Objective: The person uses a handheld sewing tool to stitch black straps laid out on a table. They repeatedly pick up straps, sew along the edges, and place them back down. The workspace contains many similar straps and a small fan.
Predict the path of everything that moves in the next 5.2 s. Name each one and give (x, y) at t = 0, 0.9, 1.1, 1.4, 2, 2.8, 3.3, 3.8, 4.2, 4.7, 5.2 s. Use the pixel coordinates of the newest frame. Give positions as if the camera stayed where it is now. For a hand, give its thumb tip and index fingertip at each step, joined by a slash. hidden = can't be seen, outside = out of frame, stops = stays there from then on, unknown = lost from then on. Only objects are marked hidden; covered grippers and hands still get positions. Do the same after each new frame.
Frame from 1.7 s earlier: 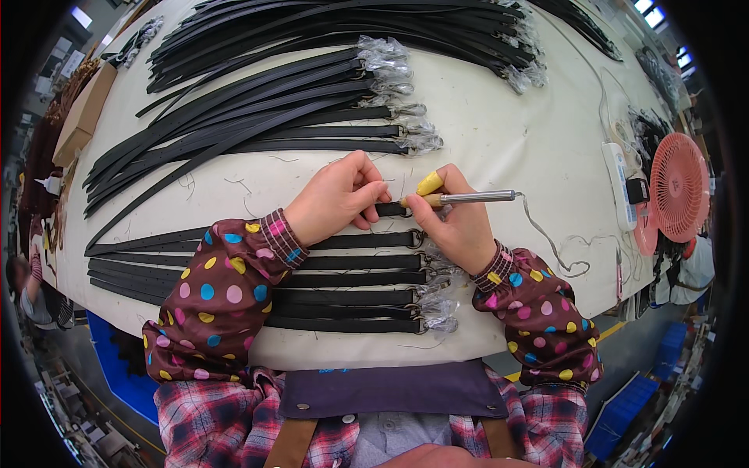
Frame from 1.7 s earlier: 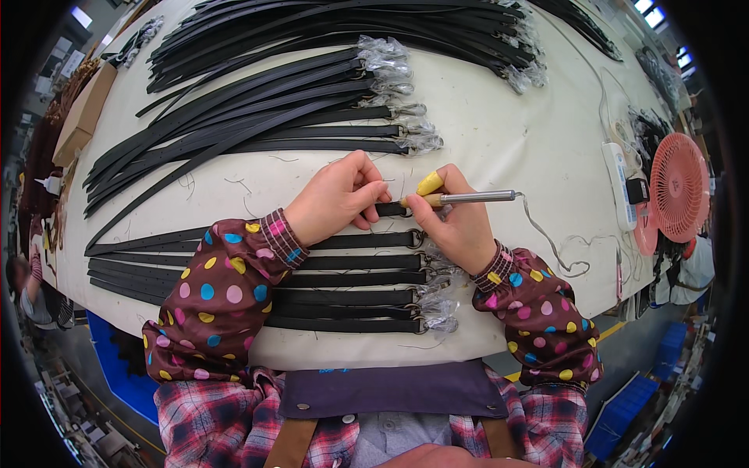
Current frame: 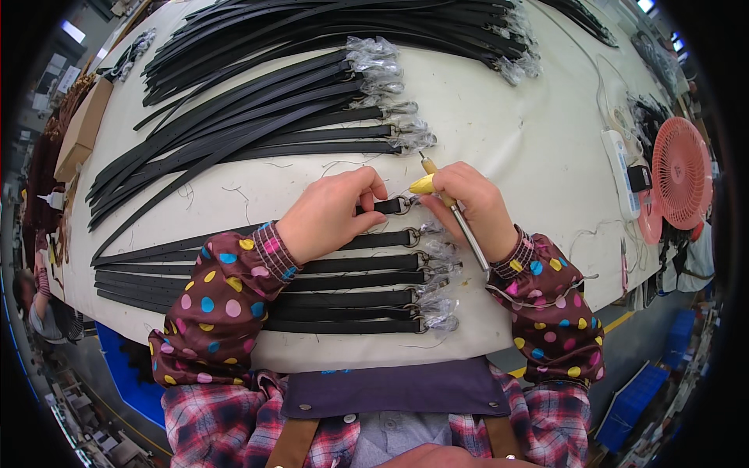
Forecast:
metal pen-shaped heat tool with cord: (456, 215) (461, 199) (460, 200) (458, 201) (456, 202) (461, 193) (458, 194) (456, 195) (456, 195) (465, 207) (458, 212)
black strap with metal clasp: (228, 235) (194, 240) (194, 241) (193, 241) (193, 241) (190, 243) (188, 243) (188, 243) (188, 244) (222, 235) (222, 249)
black strap with metal clasp: (222, 153) (222, 153) (222, 153) (222, 153) (222, 153) (222, 153) (222, 153) (222, 153) (222, 153) (222, 153) (208, 160)
left hand: (380, 221)/(377, 198) (382, 207)/(372, 202) (382, 205)/(374, 202) (383, 205)/(374, 202) (383, 203)/(373, 201) (382, 187)/(372, 187) (380, 185)/(372, 183) (381, 184)/(373, 184) (380, 183)/(372, 183) (385, 222)/(377, 203) (314, 116)/(307, 105)
right hand: (428, 195)/(424, 186) (405, 210)/(420, 199) (403, 211)/(418, 199) (403, 211)/(418, 199) (404, 208)/(419, 197) (408, 198)/(422, 189) (407, 199)/(420, 189) (406, 200)/(418, 190) (405, 199)/(419, 189) (419, 195)/(422, 182) (421, 193)/(415, 185)

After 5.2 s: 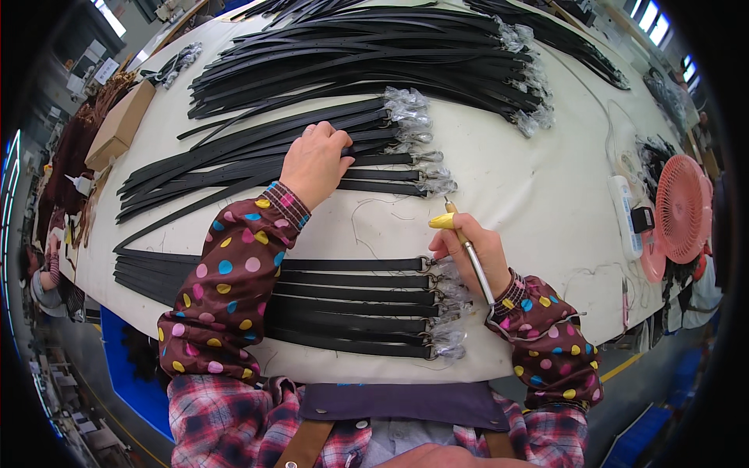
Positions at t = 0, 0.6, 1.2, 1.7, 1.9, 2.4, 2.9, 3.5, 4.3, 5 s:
metal pen-shaped heat tool with cord: (470, 250) (502, 242) (464, 242) (473, 255) (486, 257) (459, 241) (474, 239) (486, 285) (488, 248) (483, 233)
black strap with metal clasp: (295, 264) (295, 264) (295, 264) (295, 264) (295, 264) (295, 264) (295, 264) (295, 280) (346, 286) (346, 286)
black strap with metal clasp: (252, 181) (234, 243) (269, 240) (276, 232) (285, 234) (282, 234) (290, 244) stops
bunch of black straps with clasps: (302, 307) (302, 307) (302, 307) (302, 307) (302, 307) (302, 307) (302, 307) (310, 301) (320, 327) (320, 327)
left hand: (351, 156)/(345, 145) (347, 234)/(347, 229) (373, 232)/(374, 223) (373, 243)/(372, 235) (382, 264)/(382, 250) (393, 246)/(389, 226) (410, 254)/(407, 231) (410, 346)/(426, 279) (415, 255)/(412, 232) (408, 239)/(398, 236)
right hand: (440, 232)/(435, 225) (475, 220)/(477, 210) (444, 232)/(442, 216) (448, 261)/(450, 231) (456, 256)/(461, 227) (437, 237)/(437, 222) (450, 223)/(450, 205) (461, 272)/(461, 255) (451, 228)/(444, 211) (432, 238)/(444, 231)

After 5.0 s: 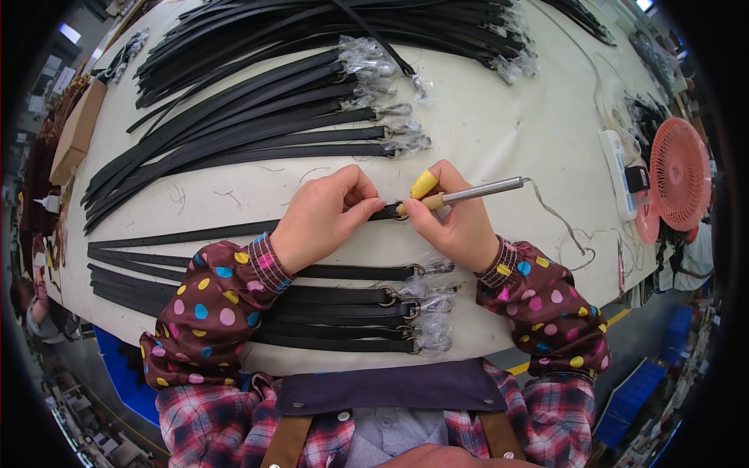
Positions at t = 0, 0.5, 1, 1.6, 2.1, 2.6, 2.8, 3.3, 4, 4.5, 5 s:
left hand: (378, 205)/(366, 203) (378, 201)/(368, 200) (377, 199)/(368, 199) (377, 197)/(367, 196) (372, 186)/(363, 187) (373, 185)/(362, 188) (373, 185)/(362, 187) (364, 218)/(356, 201) (384, 215)/(382, 199) (381, 202)/(369, 202) (381, 201)/(370, 201)

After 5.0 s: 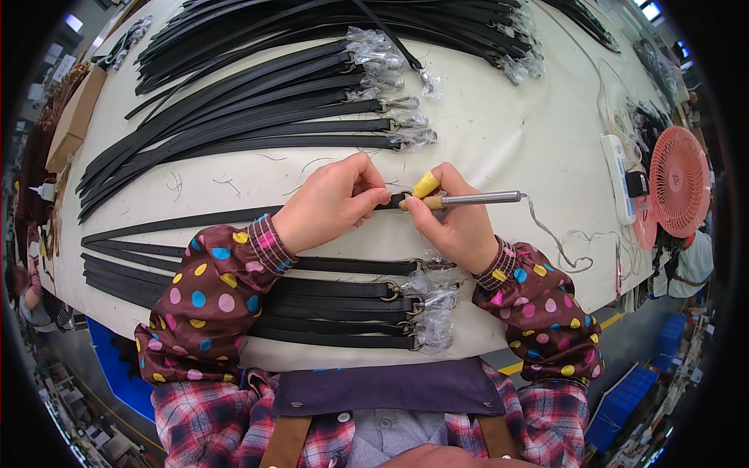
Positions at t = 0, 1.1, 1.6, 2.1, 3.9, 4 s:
metal pen-shaped heat tool with cord: (463, 200) (462, 193) (460, 192) (457, 222) (442, 197) (442, 196)
black strap with metal clasp: (246, 215) (245, 215) (244, 214) (243, 222) (333, 250) (333, 250)
black strap with metal clasp: (246, 145) (246, 145) (246, 145) (246, 145) (229, 231) (238, 229)
left hand: (385, 194)/(373, 194) (381, 180)/(371, 183) (381, 178)/(371, 182) (376, 225)/(370, 205) (336, 214)/(344, 197) (353, 215)/(364, 196)
right hand: (409, 201)/(423, 193) (406, 195)/(422, 187) (406, 194)/(422, 186) (420, 200)/(414, 189) (418, 187)/(421, 174) (417, 184)/(419, 169)

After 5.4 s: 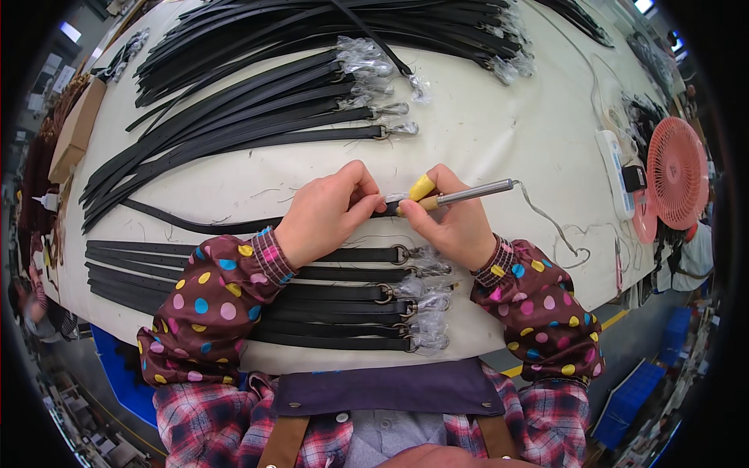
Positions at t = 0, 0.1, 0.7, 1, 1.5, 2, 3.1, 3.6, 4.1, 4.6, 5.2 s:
metal pen-shaped heat tool with cord: (459, 195) (458, 195) (457, 196) (459, 192) (455, 193) (455, 193) (465, 196) (462, 196) (458, 197) (457, 198) (446, 211)
black strap with metal clasp: (248, 227) (248, 227) (247, 227) (247, 227) (247, 226) (247, 227) (185, 236) stops
right hand: (399, 208)/(417, 197) (400, 207)/(417, 197) (400, 206)/(418, 197) (402, 199)/(419, 192) (399, 200)/(416, 192) (398, 200)/(416, 190) (407, 203)/(421, 193) (408, 202)/(421, 195) (402, 206)/(419, 197) (401, 205)/(419, 196) (418, 192)/(423, 180)

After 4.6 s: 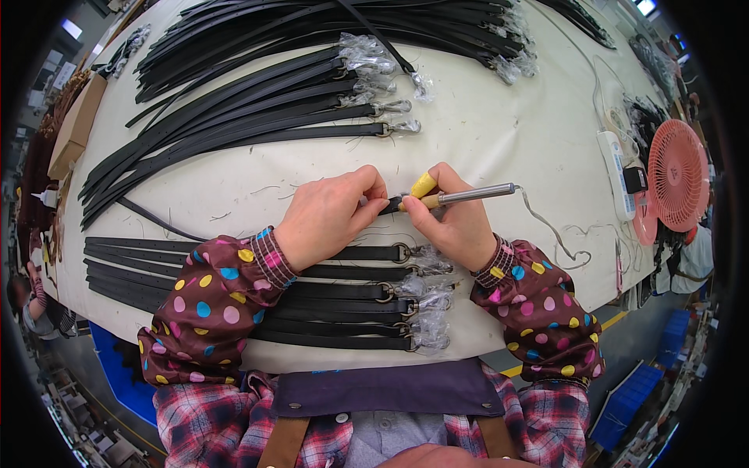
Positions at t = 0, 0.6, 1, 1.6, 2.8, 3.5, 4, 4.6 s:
metal pen-shaped heat tool with cord: (459, 197) (448, 210) (452, 206) (446, 202) (463, 184) (459, 185) (459, 186) (432, 252)
black strap with metal clasp: (185, 234) (186, 234) (186, 233) (187, 233) (187, 233) (186, 234) (186, 234) (195, 274)
left hand: (383, 205)/(373, 196) (381, 210)/(375, 192) (395, 202)/(389, 187) (399, 203)/(388, 186) (387, 188)/(374, 185) (387, 187)/(373, 184) (388, 187)/(374, 184) (281, 272)/(274, 267)
right hand: (402, 203)/(421, 194) (420, 191)/(425, 179) (426, 185)/(431, 173) (424, 183)/(426, 165) (409, 193)/(421, 188) (406, 194)/(420, 186) (406, 194)/(418, 186) (398, 234)/(398, 232)

